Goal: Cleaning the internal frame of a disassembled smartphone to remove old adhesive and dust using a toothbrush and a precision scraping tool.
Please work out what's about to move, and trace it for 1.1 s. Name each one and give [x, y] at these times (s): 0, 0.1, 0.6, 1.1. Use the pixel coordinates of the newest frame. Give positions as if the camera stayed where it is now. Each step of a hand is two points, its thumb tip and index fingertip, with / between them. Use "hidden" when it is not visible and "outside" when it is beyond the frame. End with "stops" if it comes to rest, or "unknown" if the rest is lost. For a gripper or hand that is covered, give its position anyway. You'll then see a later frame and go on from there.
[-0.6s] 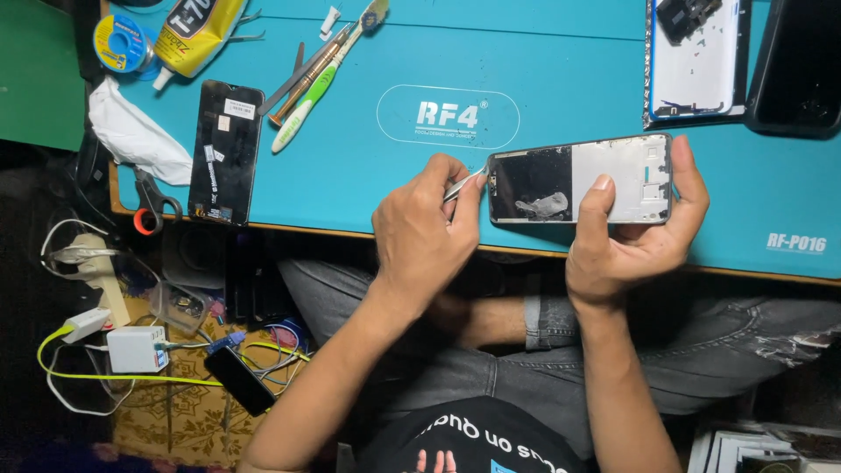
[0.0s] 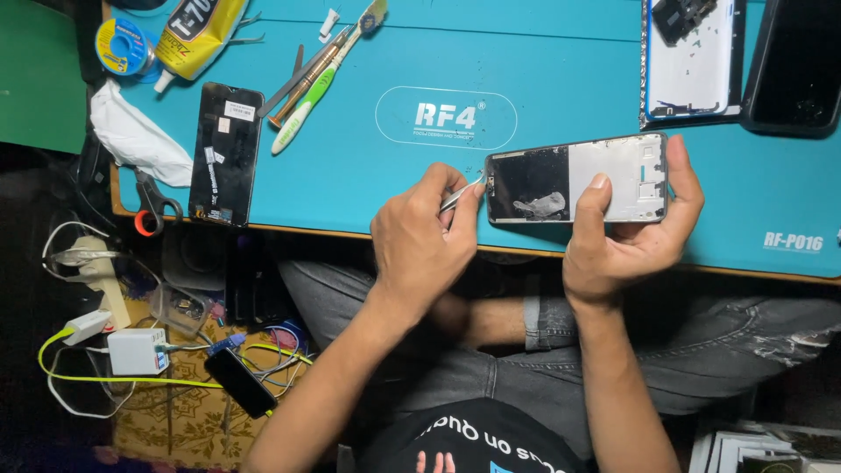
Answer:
thin metal scraping tool: [460, 194] [458, 195] [466, 180] [462, 175]
left hand: [470, 187]/[456, 198] [470, 187]/[457, 195] [478, 175]/[462, 188] [476, 169]/[457, 179]

